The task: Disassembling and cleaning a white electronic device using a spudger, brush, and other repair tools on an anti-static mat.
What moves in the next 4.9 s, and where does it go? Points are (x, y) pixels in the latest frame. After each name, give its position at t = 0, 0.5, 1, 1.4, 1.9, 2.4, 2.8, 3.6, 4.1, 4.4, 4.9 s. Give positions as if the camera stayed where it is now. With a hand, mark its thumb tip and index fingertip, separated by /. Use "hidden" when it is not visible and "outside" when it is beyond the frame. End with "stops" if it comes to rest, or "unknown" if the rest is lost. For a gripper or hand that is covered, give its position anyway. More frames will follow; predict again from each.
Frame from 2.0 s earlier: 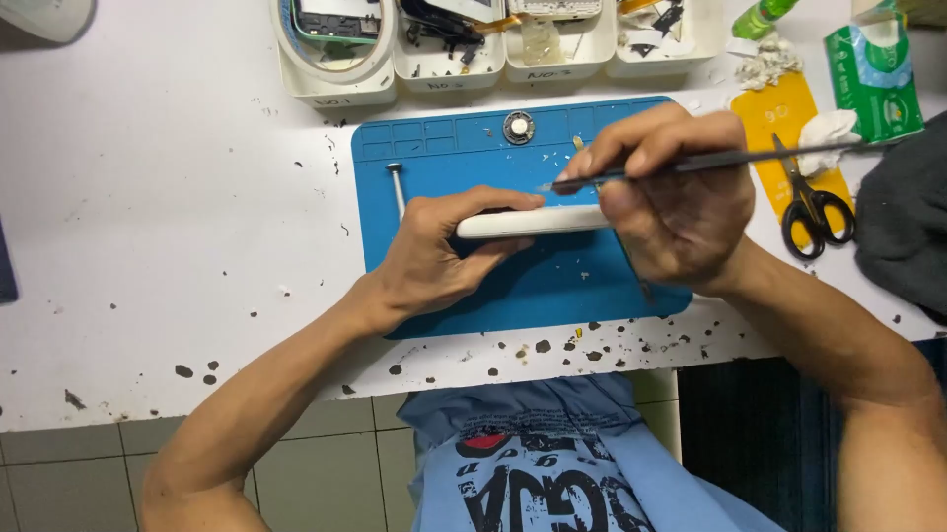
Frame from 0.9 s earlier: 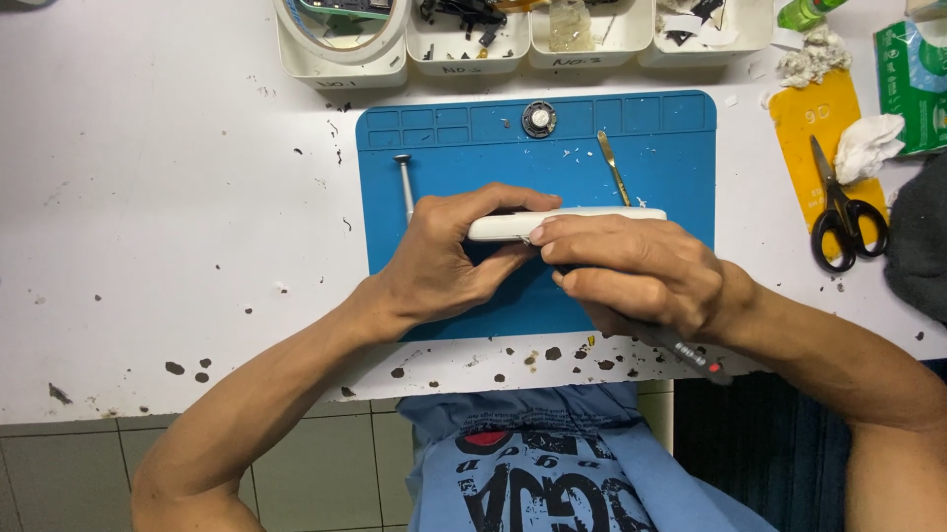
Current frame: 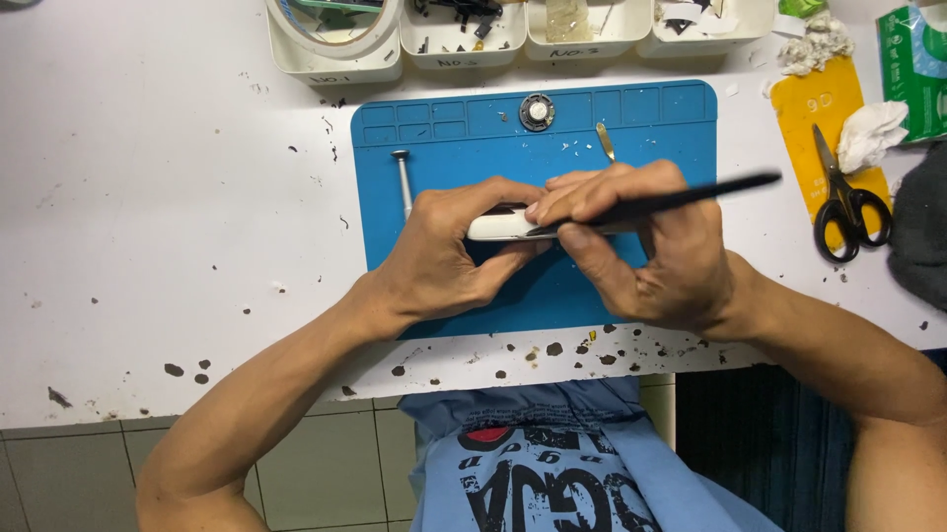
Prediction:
white electronic device: (533, 225) (531, 220) (529, 217) (512, 224) (520, 233) (513, 219) (514, 219) (509, 225) (527, 230) (531, 230) (539, 225)
black tweezers: (658, 202) (653, 281) (656, 292) (652, 292) (644, 199) (659, 243) (660, 256) (655, 284) (643, 183) (631, 169) (622, 148)
left hand: (547, 241)/(545, 208) (539, 241)/(542, 204) (535, 242)/(542, 202) (536, 243)/(539, 204) (545, 246)/(541, 211) (543, 244)/(538, 201) (546, 244)/(540, 204) (546, 247)/(540, 210) (500, 263)/(541, 214) (490, 258)/(541, 213) (497, 244)/(538, 201)
right hand: (562, 233)/(583, 205) (568, 265)/(581, 266) (567, 268)/(576, 265) (558, 267)/(570, 256) (548, 234)/(564, 206) (569, 251)/(575, 239) (578, 253)/(588, 242) (554, 261)/(563, 248) (551, 227)/(561, 203) (548, 220)/(555, 193) (541, 203)/(546, 179)

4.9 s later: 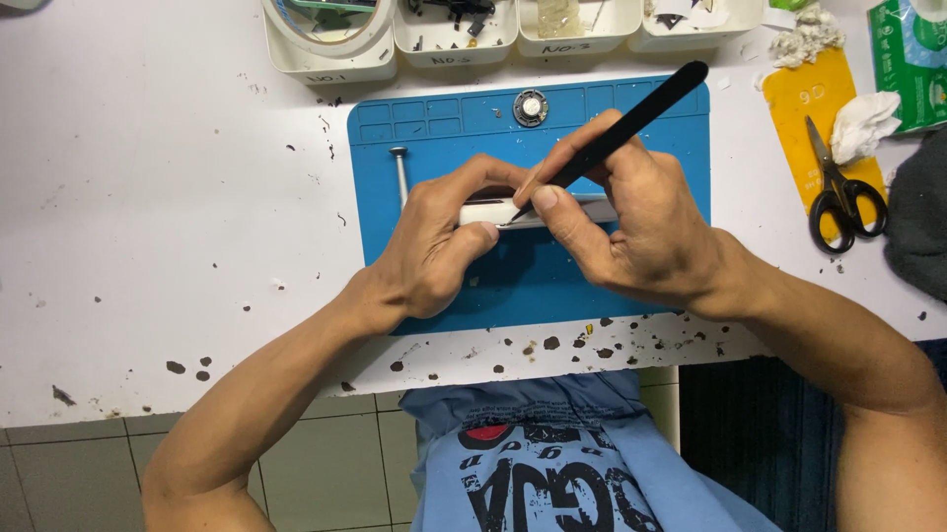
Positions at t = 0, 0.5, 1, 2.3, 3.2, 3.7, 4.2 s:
white electronic device: (533, 216) (549, 214) (521, 219) (569, 211) (576, 212) (573, 205) (569, 204)
black tweezers: (613, 137) (594, 155) (580, 130) (578, 128) (568, 132) (569, 137) (557, 157)
gold metal spudger: (593, 151) (593, 151) (593, 151) (593, 151) (758, 271) (684, 284) (675, 299)
left hand: (491, 236)/(531, 193) (457, 202)/(477, 188) (469, 185)/(512, 147) (411, 219)/(552, 186) (433, 229)/(541, 189) (442, 233)/(536, 195) (451, 241)/(536, 211)
right hand: (533, 194)/(538, 170) (525, 204)/(525, 182) (522, 191)/(527, 164) (652, 256)/(690, 198) (606, 284)/(599, 266) (566, 262)/(561, 252) (570, 259)/(570, 252)

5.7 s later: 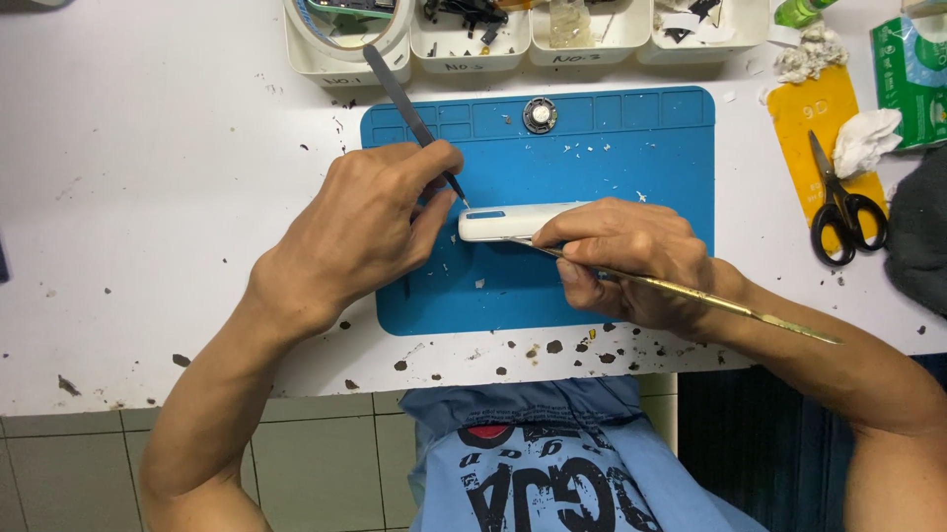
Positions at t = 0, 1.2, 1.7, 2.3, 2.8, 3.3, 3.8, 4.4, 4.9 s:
white electronic device: (540, 220) (537, 219) (516, 218) (529, 229) (532, 223) (555, 210) (543, 210) (525, 214) (509, 209)
black tweezers: (417, 126) (446, 194) (447, 162) stops
gold metal spudger: (669, 287) (668, 284) (676, 237) (632, 110) (638, 108) (613, 338) (648, 294) (651, 122) (650, 252)
left hand: (447, 196)/(447, 178) (433, 267)/(438, 243) (524, 254)/(512, 204) (521, 251)/(511, 214) (495, 256)/(511, 208) (483, 219)/(518, 209) (487, 242)/(517, 211) (487, 250)/(509, 208) (496, 237)/(508, 199)
right hand: (559, 257)/(579, 251) (558, 252)/(578, 249) (552, 247)/(564, 222) (539, 194)/(554, 186) (539, 191)/(552, 176) (538, 266)/(547, 278) (540, 248)/(549, 250) (535, 196)/(546, 182) (543, 241)/(543, 229)

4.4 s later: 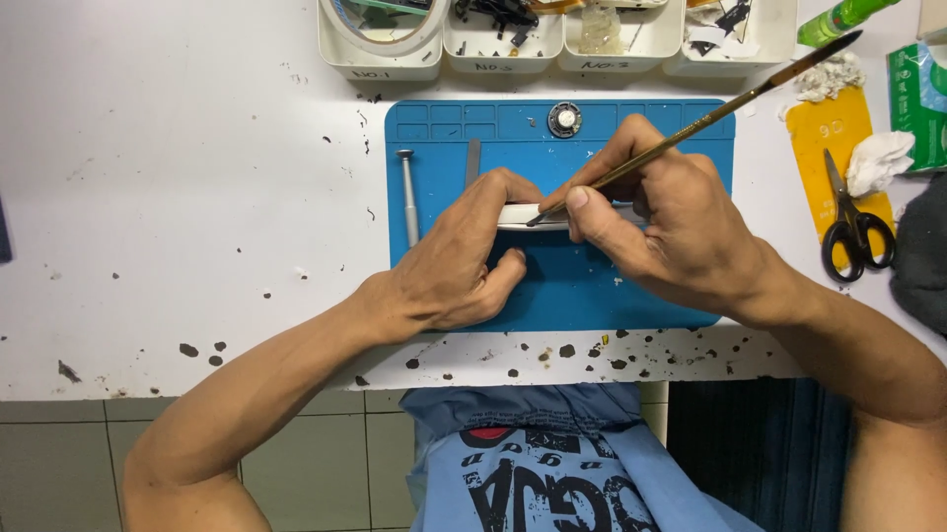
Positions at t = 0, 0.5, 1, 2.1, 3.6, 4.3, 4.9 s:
white electronic device: (553, 217) (534, 211) (542, 215) (541, 220) (627, 225) (622, 224) (611, 223)
black tweezers: (472, 164) (472, 164) (472, 164) (472, 164) (472, 164) (568, 288) (771, 265)
gold metal spudger: (688, 132) (681, 260) (693, 271) (689, 147) (607, 118) (593, 106) (593, 102)
left hand: (510, 251)/(536, 210) (519, 238)/(536, 201) (518, 241)/(535, 209) (613, 221)/(618, 138) (586, 194)/(585, 193) (575, 188)/(582, 185) (575, 188)/(580, 181)
right hand: (567, 199)/(578, 186) (572, 245)/(574, 232) (580, 243)/(593, 234) (590, 206)/(593, 190) (492, 299)/(501, 321) (604, 327)/(605, 332) (655, 281)/(629, 254)

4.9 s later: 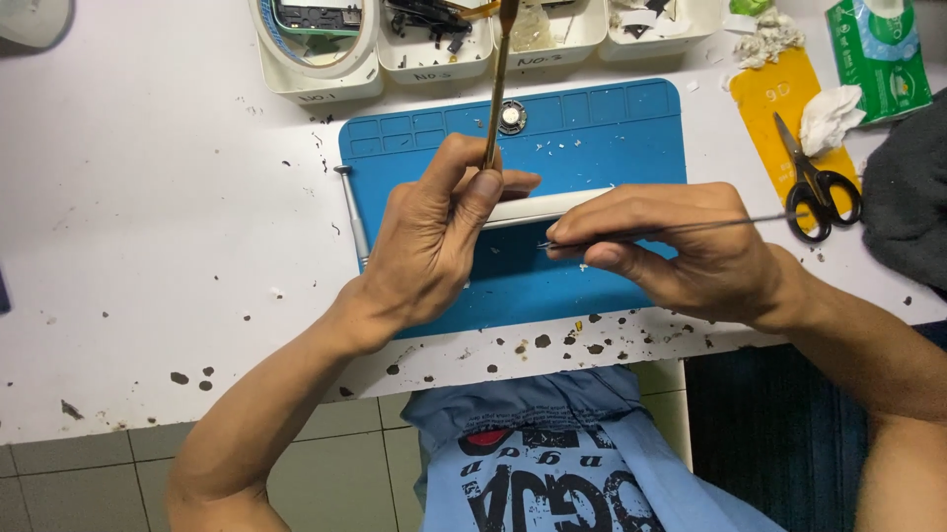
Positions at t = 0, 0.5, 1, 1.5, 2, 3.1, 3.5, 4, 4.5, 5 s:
white electronic device: (539, 208) (519, 210) (526, 208) (505, 216) (505, 213) (514, 210) (512, 211) (526, 215) (517, 209) (519, 208)
black tweezers: (678, 229) (609, 294) (582, 319) (611, 207) (605, 164) (612, 180) (613, 172) (582, 114) (590, 119) (595, 120)
gold metal spudger: (497, 96) (501, 105) (508, 106) (502, 111) (439, 144) (498, 273) (498, 275) (498, 275) (485, 270) (477, 289)
left hand: (497, 180)/(505, 172) (495, 182)/(508, 173) (498, 184)/(511, 175) (498, 187)/(510, 171) (460, 186)/(472, 183) (468, 252)/(465, 250) (460, 236)/(494, 213) (475, 232)/(495, 217) (488, 294)/(504, 267) (488, 302)/(499, 287)
right hand: (592, 260)/(565, 238) (543, 269)/(529, 249) (526, 270)/(522, 250) (529, 229)/(522, 214) (526, 205)/(522, 211) (534, 208)/(525, 207) (533, 205)/(529, 210) (523, 174)/(512, 195) (525, 171)/(519, 192) (528, 174)/(519, 189)

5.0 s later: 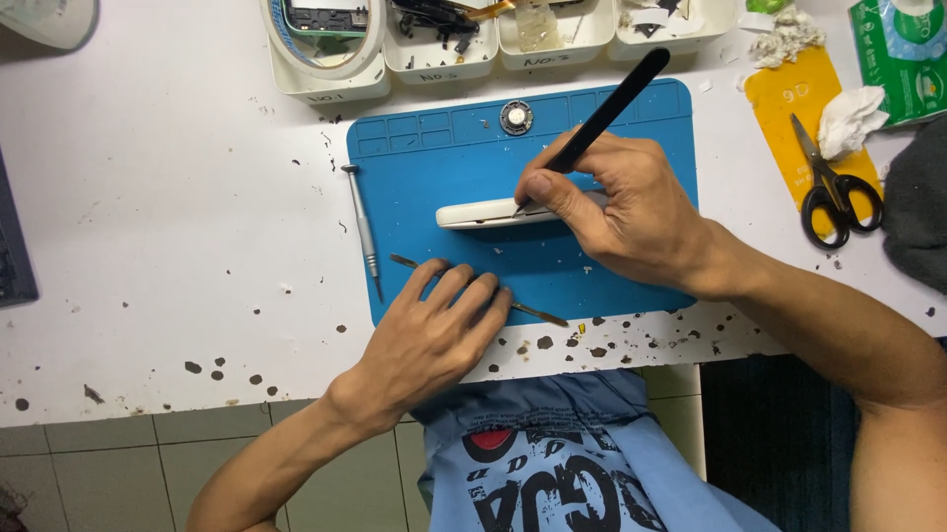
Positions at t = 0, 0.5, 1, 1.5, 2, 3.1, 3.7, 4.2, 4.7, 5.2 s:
black tweezers: (596, 126) (600, 133) (601, 137) (605, 143) (601, 155) (604, 155) (602, 157) (600, 156) (599, 153) (602, 144)
gold metal spudger: (479, 291) (427, 283) (402, 270) (410, 289) (376, 285) (425, 356) (442, 370) (457, 347) (423, 283) (417, 190)
left hand: (491, 304)/(503, 289) (408, 280)/(422, 275) (373, 271)/(393, 265) (406, 282)/(411, 281) (353, 291)/(380, 254) (429, 375)/(434, 354) (447, 347)/(448, 358) (469, 328)/(468, 325) (453, 255)/(466, 248) (446, 213)/(471, 169)
right hand: (529, 178)/(522, 193) (531, 185)/(525, 193) (534, 191)/(524, 198) (537, 190)/(527, 199) (534, 200)/(527, 206) (531, 200)/(527, 206) (531, 202)/(527, 208) (533, 203)/(526, 206) (532, 201)/(526, 203) (536, 192)/(529, 196)

